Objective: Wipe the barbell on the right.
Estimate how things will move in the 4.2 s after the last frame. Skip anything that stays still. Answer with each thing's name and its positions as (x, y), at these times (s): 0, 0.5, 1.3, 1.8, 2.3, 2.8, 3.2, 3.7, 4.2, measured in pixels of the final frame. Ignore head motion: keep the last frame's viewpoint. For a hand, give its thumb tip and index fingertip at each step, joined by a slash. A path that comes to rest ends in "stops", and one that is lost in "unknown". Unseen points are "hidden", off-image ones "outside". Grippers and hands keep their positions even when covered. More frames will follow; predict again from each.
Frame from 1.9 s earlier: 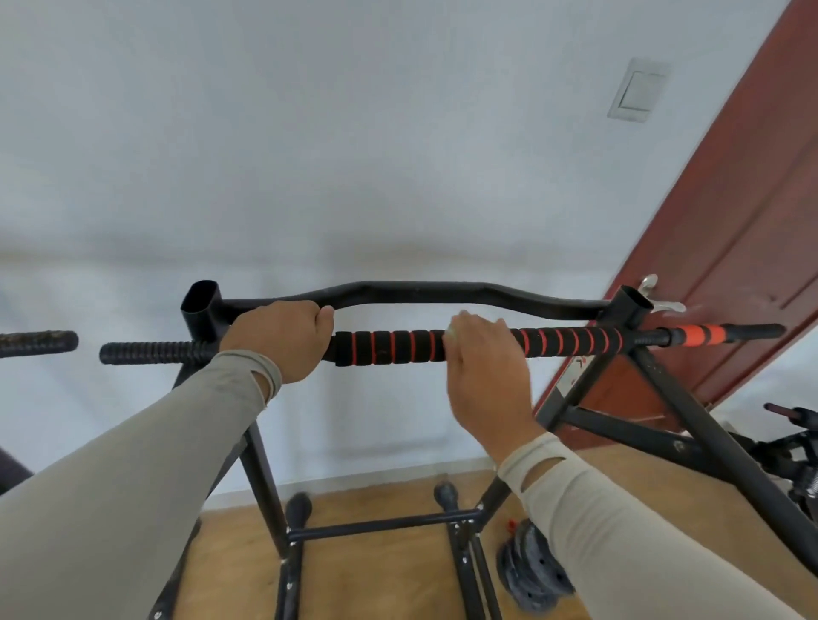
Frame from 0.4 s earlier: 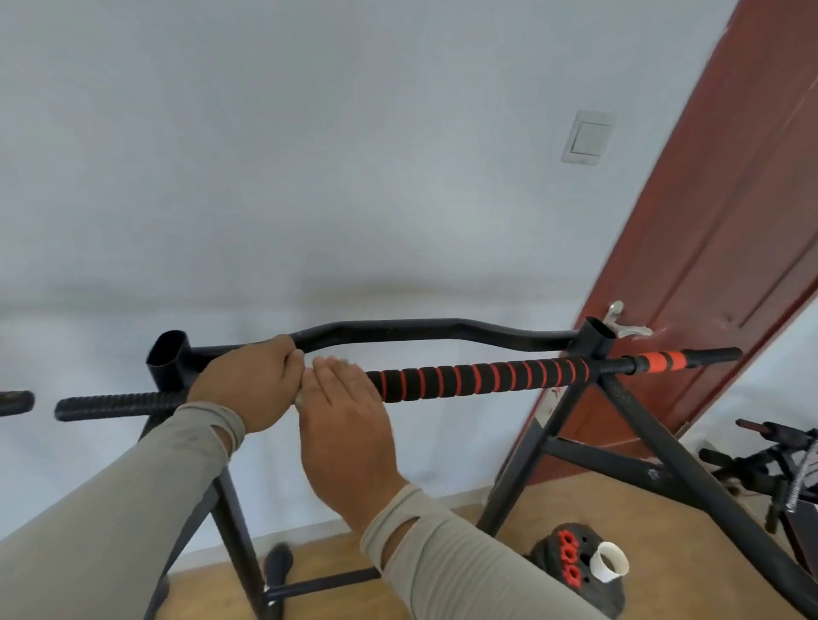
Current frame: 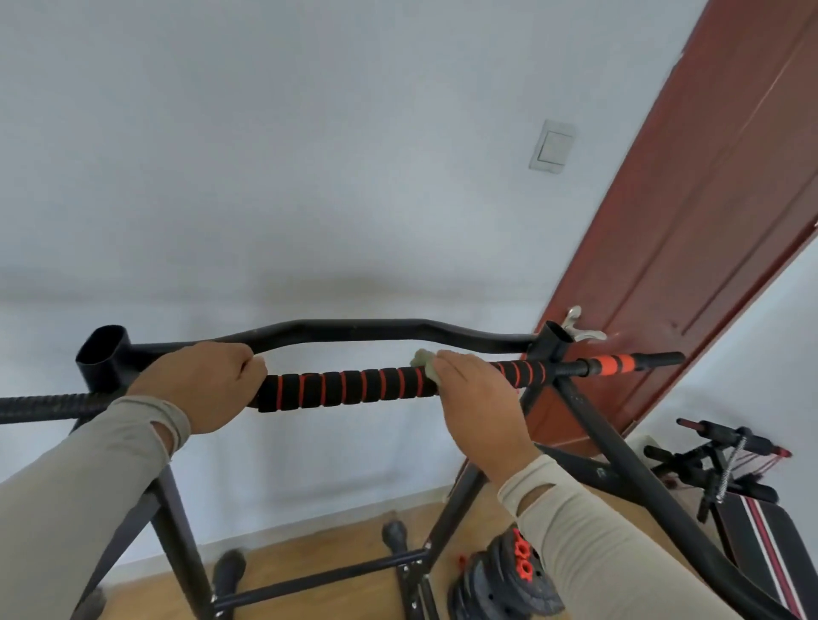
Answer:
green striped towel: (426, 364) (525, 356) (293, 379) (523, 353) (438, 359) (330, 366) (525, 359) (423, 367) (291, 377)
black and red barbell bar: (377, 385) (384, 382) (396, 382) (397, 382) (386, 383) (400, 383) (394, 383) (387, 383) (400, 381)
left hand: (255, 352)/(237, 384) (276, 340)/(242, 378) (265, 337)/(253, 366) (272, 340)/(253, 375) (268, 340)/(251, 378) (262, 347)/(248, 384) (265, 345)/(251, 378) (268, 334)/(249, 374) (269, 334)/(252, 368)
right hand: (444, 385)/(427, 360) (530, 360)/(524, 372) (311, 391)/(304, 378) (535, 379)/(523, 366) (473, 372)/(464, 378) (349, 391)/(340, 371) (542, 384)/(527, 376) (469, 372)/(461, 385) (315, 391)/(302, 370)

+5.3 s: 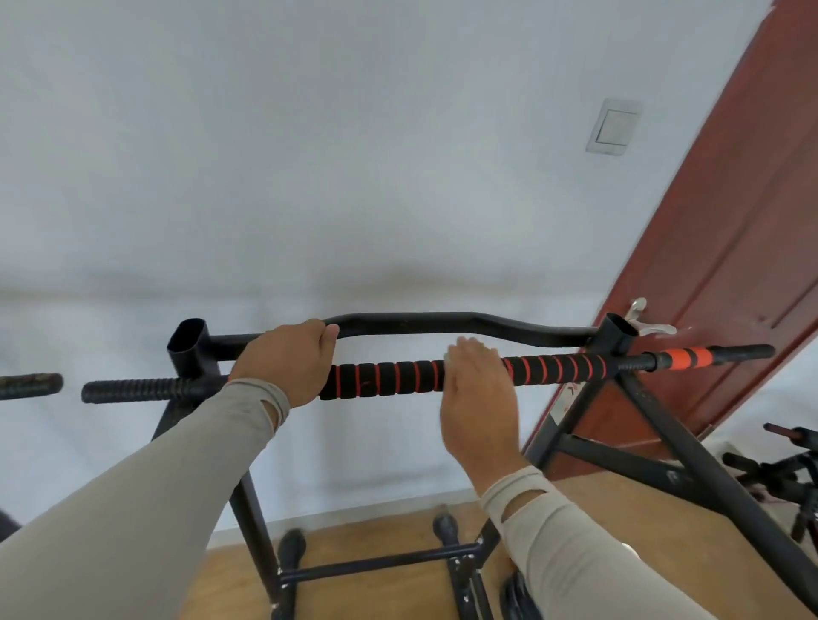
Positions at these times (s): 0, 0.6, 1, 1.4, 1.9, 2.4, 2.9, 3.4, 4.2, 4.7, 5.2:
green striped towel: hidden (503, 352) (566, 346) (564, 347) (563, 348) (578, 349) (361, 352) (577, 345) (341, 368) (580, 354) (347, 372)
black and red barbell bar: (441, 376) (443, 373) (450, 374) (456, 374) (449, 373) (443, 374) (458, 372) (454, 373) (455, 372) (453, 371) (460, 379)
left hand: (330, 321)/(317, 345) (335, 332)/(320, 359) (334, 341)/(311, 369) (325, 322)/(315, 351) (327, 324)/(317, 354) (325, 331)/(310, 354) (322, 351)/(318, 372) (335, 339)/(319, 364) (326, 329)/(305, 366) (329, 328)/(312, 363) (309, 344)/(305, 346)
right hand: (460, 367)/(454, 363) (525, 377)/(502, 352) (575, 362)/(564, 364) (347, 387)/(339, 367) (586, 378)/(568, 352) (591, 350)/(571, 360) (324, 390)/(324, 361) (595, 369)/(575, 363) (359, 384)/(347, 361) (583, 372)/(577, 357) (327, 396)/(315, 377)

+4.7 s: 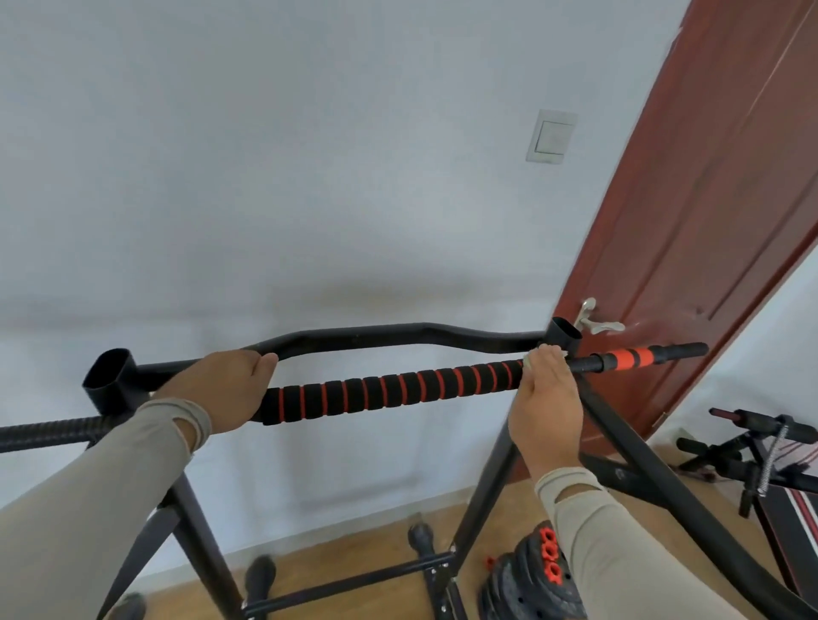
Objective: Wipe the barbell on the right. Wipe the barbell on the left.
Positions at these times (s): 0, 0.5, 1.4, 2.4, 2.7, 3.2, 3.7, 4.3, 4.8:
green striped towel: (528, 359) (287, 397) (229, 394) (44, 468) (72, 457) (43, 473) (42, 463) (12, 474) (74, 450)
black and red barbell bar: (396, 389) (399, 399) (404, 400) (337, 413) (20, 457) (8, 465) (31, 461) (29, 464) (281, 441)
left hand: (271, 350)/(254, 388) (246, 369)/(243, 371) outside outside outside outside outside outside outside
right hand: (531, 377)/(525, 363) (264, 425)/(253, 404) (246, 344)/(204, 366) (12, 496)/(19, 453) (67, 461)/(73, 446) (23, 456)/(46, 459) (45, 434)/(22, 406) (1, 455)/(48, 454) (70, 438)/(67, 445)

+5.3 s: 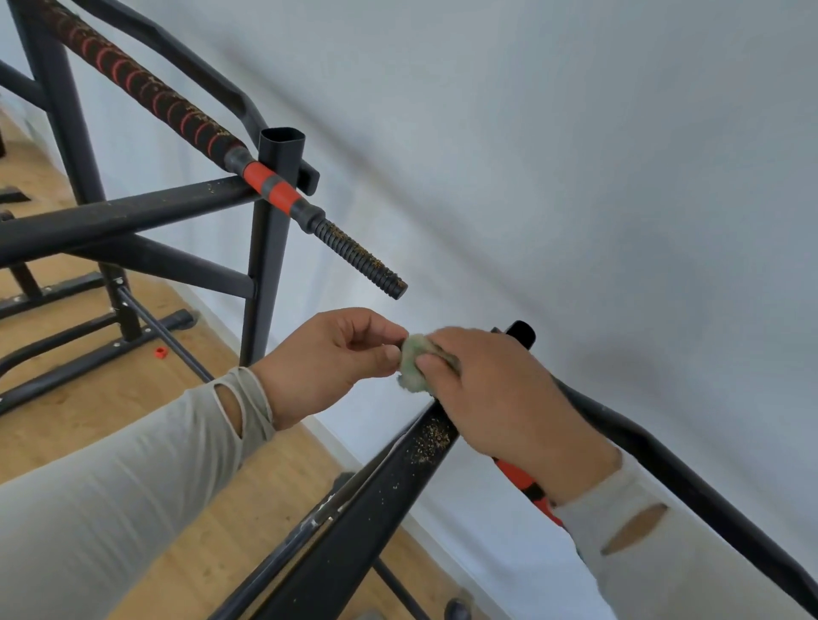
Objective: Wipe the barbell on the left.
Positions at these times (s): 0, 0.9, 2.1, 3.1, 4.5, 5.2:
green striped towel: (421, 362) (485, 407) (393, 359) (412, 351) (474, 419) (464, 412)
black and red barbell bar: (524, 483) (618, 554) hidden hidden (622, 571) (420, 373)
left hand: (393, 355)/(400, 345) (403, 343)/(409, 338) (398, 339)/(409, 340) (396, 343)/(401, 344) (387, 362)/(406, 348) (388, 349)/(405, 349)
right hand: (425, 351)/(441, 380) (480, 394)/(507, 410) (415, 376)/(414, 369) (397, 332)/(394, 332) (468, 416)/(482, 417) (472, 405)/(480, 425)

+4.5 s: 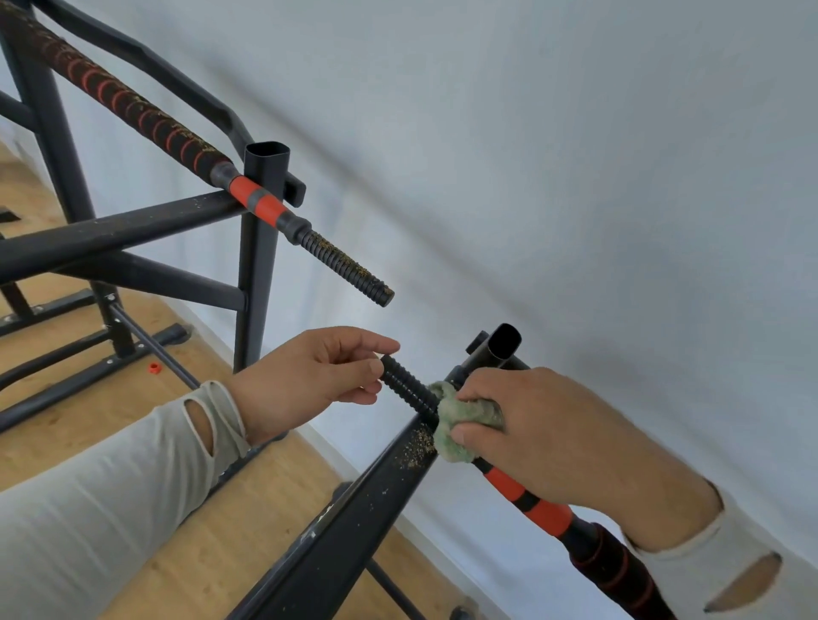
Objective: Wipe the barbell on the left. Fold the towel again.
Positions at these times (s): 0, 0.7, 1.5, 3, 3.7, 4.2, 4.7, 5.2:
green striped towel: (460, 422) (449, 415) (394, 485) hidden hidden hidden hidden hidden
black and red barbell bar: (613, 569) (410, 378) outside stops
left hand: (374, 369)/(394, 354) (375, 356)/(392, 356) (323, 504)/(345, 419) unknown
right hand: (454, 420)/(468, 420) (457, 408)/(466, 428) (446, 459)/(352, 450) unknown

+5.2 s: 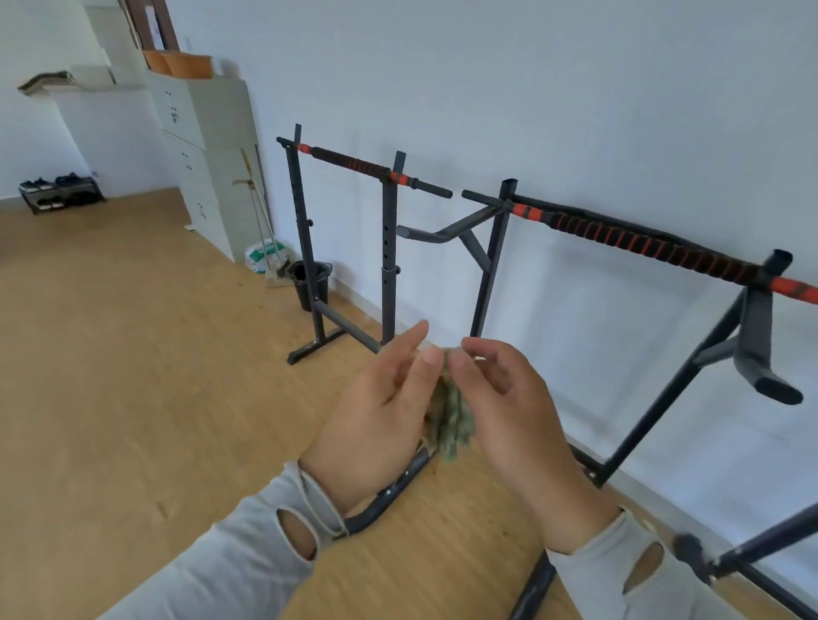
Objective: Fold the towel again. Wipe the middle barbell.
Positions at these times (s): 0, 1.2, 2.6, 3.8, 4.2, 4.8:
green striped towel: (446, 409) (559, 270) (640, 223) outside outside outside
left hand: (442, 351)/(441, 326) (537, 255)/(563, 236) (641, 197)/(639, 209) (782, 275)/(783, 259) (787, 277)/(790, 256) (791, 273)/(790, 253)
right hand: (451, 354)/(455, 342) (583, 252)/(581, 247) (677, 219)/(675, 207) outside outside outside

